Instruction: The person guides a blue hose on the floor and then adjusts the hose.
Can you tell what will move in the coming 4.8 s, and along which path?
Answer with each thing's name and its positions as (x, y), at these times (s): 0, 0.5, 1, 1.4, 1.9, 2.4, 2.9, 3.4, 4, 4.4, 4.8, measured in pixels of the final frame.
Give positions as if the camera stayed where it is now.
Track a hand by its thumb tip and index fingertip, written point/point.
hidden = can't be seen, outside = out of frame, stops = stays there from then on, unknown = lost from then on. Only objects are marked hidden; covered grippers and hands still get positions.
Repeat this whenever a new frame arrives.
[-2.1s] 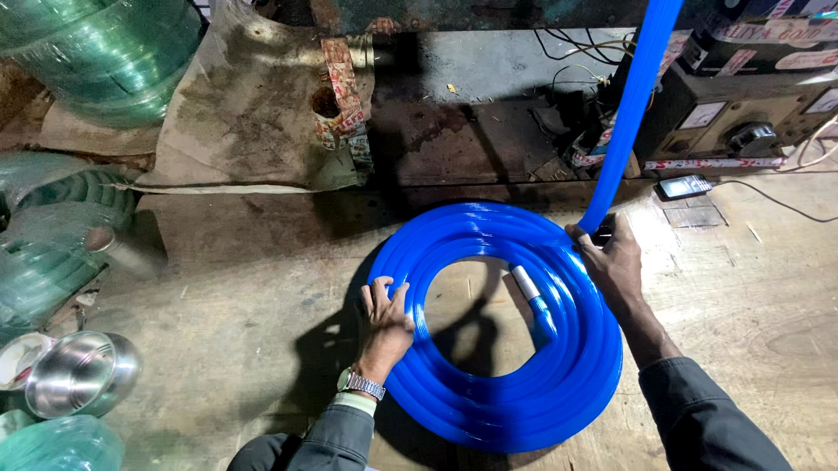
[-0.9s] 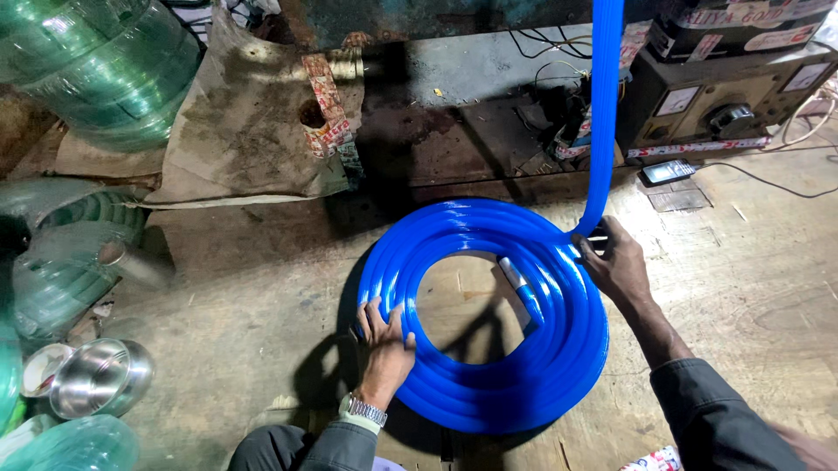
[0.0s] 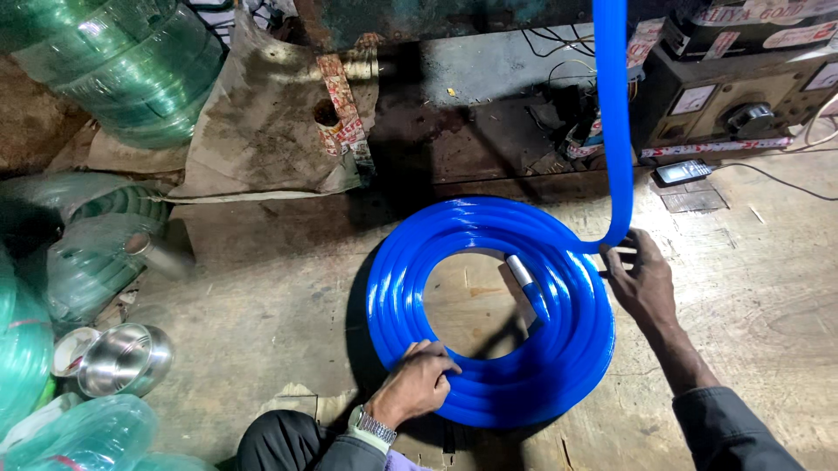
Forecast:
left hand: (443, 378)/(461, 373) (433, 371)/(442, 371) (404, 320)/(402, 299) (404, 318)/(401, 298) (486, 182)/(486, 146) (536, 255)/(514, 237) (474, 285)/(508, 277) (585, 353)/(534, 319) (527, 330)/(525, 356) (468, 313)/(471, 344) (440, 300)/(448, 320)
right hand: (603, 246)/(613, 234) (603, 270)/(609, 264) (592, 290)/(604, 279) (593, 301)/(603, 291) (570, 313)/(588, 299) (569, 315)/(581, 293) (587, 301)/(587, 285) (581, 301)/(585, 285) (575, 297)/(584, 288) (568, 302)/(582, 290) (562, 308)/(580, 286)

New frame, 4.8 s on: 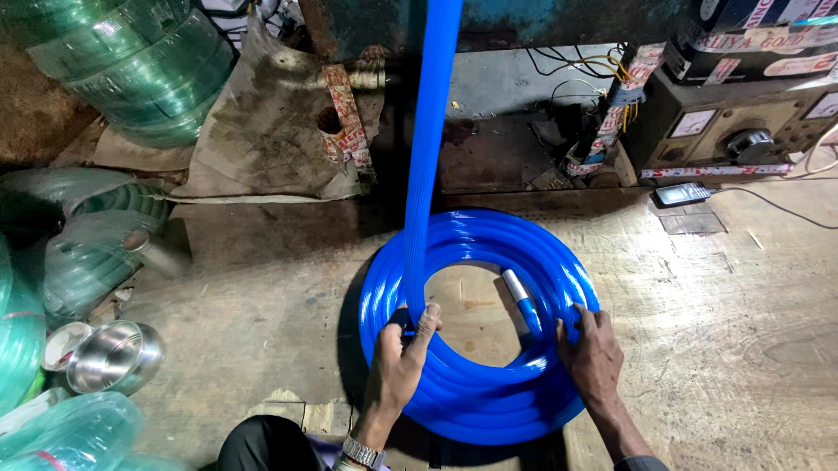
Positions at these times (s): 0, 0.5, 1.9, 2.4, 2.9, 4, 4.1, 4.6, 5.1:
left hand: (433, 311)/(441, 332) (435, 317)/(440, 326) (422, 331)/(426, 350) (409, 290)/(398, 272) (401, 292)/(389, 289) (409, 288)/(396, 280) (408, 287)/(394, 283) (404, 292)/(396, 277) (405, 297)/(396, 280)
right hand: (557, 324)/(577, 303) (551, 325)/(564, 308) (517, 395)/(508, 380) (517, 388)/(513, 388) (501, 397)/(493, 384) (549, 372)/(530, 368) (513, 374)/(494, 369) (454, 392)/(451, 381) (486, 388)/(498, 396)

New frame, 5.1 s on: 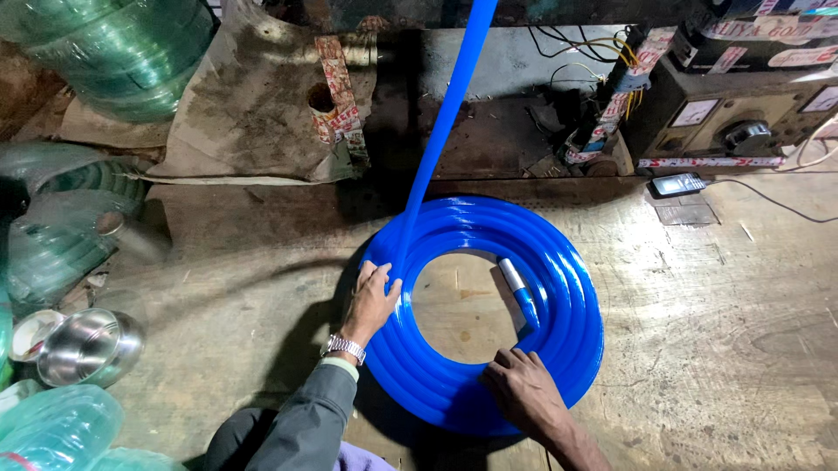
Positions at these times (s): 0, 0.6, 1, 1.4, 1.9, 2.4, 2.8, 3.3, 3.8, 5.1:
left hand: (400, 283)/(390, 266) (398, 282)/(400, 266) (397, 282)/(401, 263) (397, 280)/(405, 267) (398, 281)/(404, 270) (400, 283)/(408, 267) (398, 284)/(410, 269) (399, 286)/(407, 270) (398, 294)/(407, 274) (418, 336)/(404, 303)
right hand: (482, 376)/(494, 384) (487, 293)/(486, 268) (485, 99)/(514, 23) (477, 102)/(486, 77) (560, 134)/(575, 122) (578, 183)/(589, 178) (576, 207)/(584, 196) (567, 219)/(589, 208) (562, 233)/(582, 230) (582, 257)/(595, 242)

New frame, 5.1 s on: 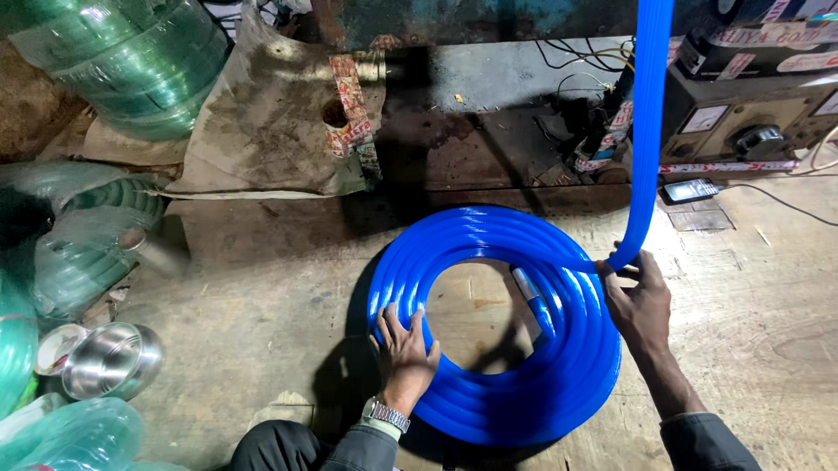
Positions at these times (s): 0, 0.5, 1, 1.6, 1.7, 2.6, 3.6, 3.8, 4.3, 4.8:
left hand: (435, 344)/(421, 312) (436, 348)/(418, 318) (438, 374)/(463, 372) (441, 351)/(453, 354) (422, 318)/(434, 306) (471, 235)/(484, 210) (567, 354)/(566, 357) (539, 343)/(531, 341) (456, 317)/(420, 280) (428, 292)/(433, 289)
right hand: (600, 263)/(613, 248) (618, 286)/(626, 274) (618, 306)/(623, 295) (609, 321)/(617, 308) (609, 322)/(616, 309) (605, 332)/(615, 323) (579, 323)/(584, 305) (577, 322)/(588, 314) (562, 326)/(578, 316) (547, 333)/(567, 311)

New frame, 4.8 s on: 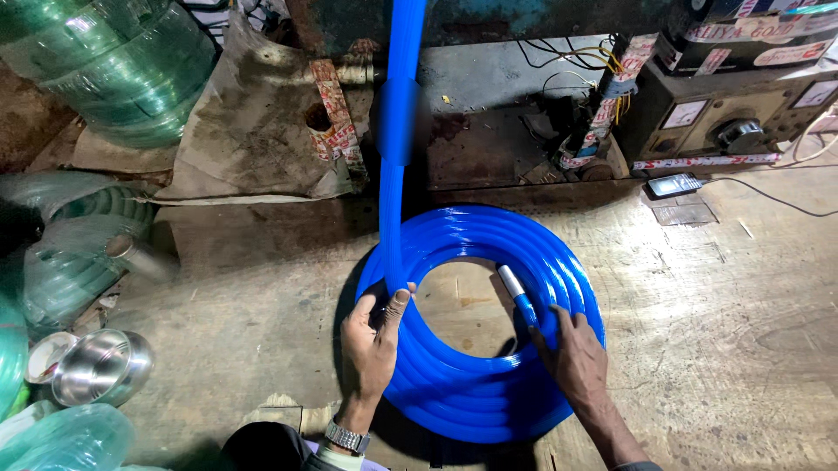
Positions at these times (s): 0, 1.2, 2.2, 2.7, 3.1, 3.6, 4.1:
left hand: (404, 292)/(411, 289) (397, 294)/(404, 311) (402, 292)/(399, 312) (408, 294)/(396, 287) (412, 295)/(392, 271) (412, 299)/(400, 282) (410, 295)/(400, 281)
right hand: (532, 330)/(552, 308) (500, 378)/(492, 365) (498, 377)/(485, 372) (535, 368)/(517, 367) (479, 393)/(461, 363) (479, 386)/(460, 364) (466, 173)/(468, 109)

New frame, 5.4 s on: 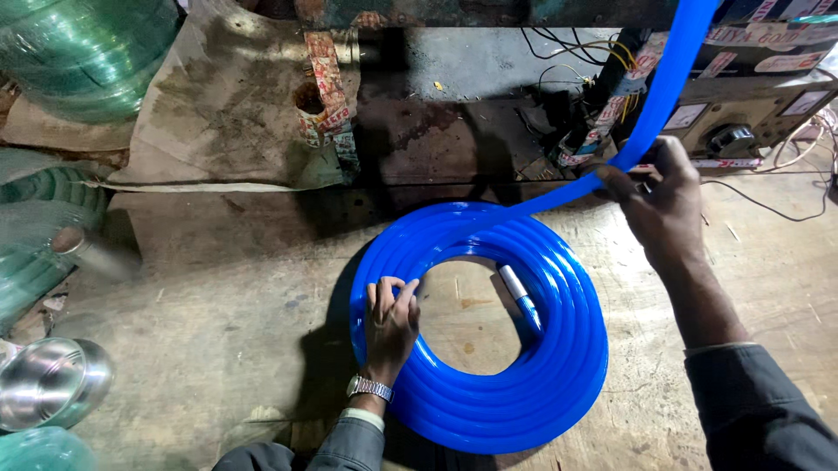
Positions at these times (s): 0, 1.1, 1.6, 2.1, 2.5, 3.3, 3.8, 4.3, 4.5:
blue hose: (481, 234) (480, 236) (482, 236) (482, 234) (488, 233) (489, 234) (492, 234) (507, 234) (506, 237)
left hand: (412, 294)/(417, 281) (410, 295)/(417, 280) (391, 290)/(404, 273) (426, 273)/(439, 264) (423, 268)/(433, 260) (450, 343)/(432, 354) (459, 334)/(436, 347) (769, 191)/(692, 127) (766, 248)/(714, 224)
right hand: (600, 170)/(626, 156) (589, 239)/(614, 228) (577, 248)/(607, 240) (582, 254)/(611, 248) (596, 269)/(622, 263) (597, 279)/(614, 281) (601, 292)/(614, 291) (582, 309)/(600, 307) (585, 316)/(603, 318)

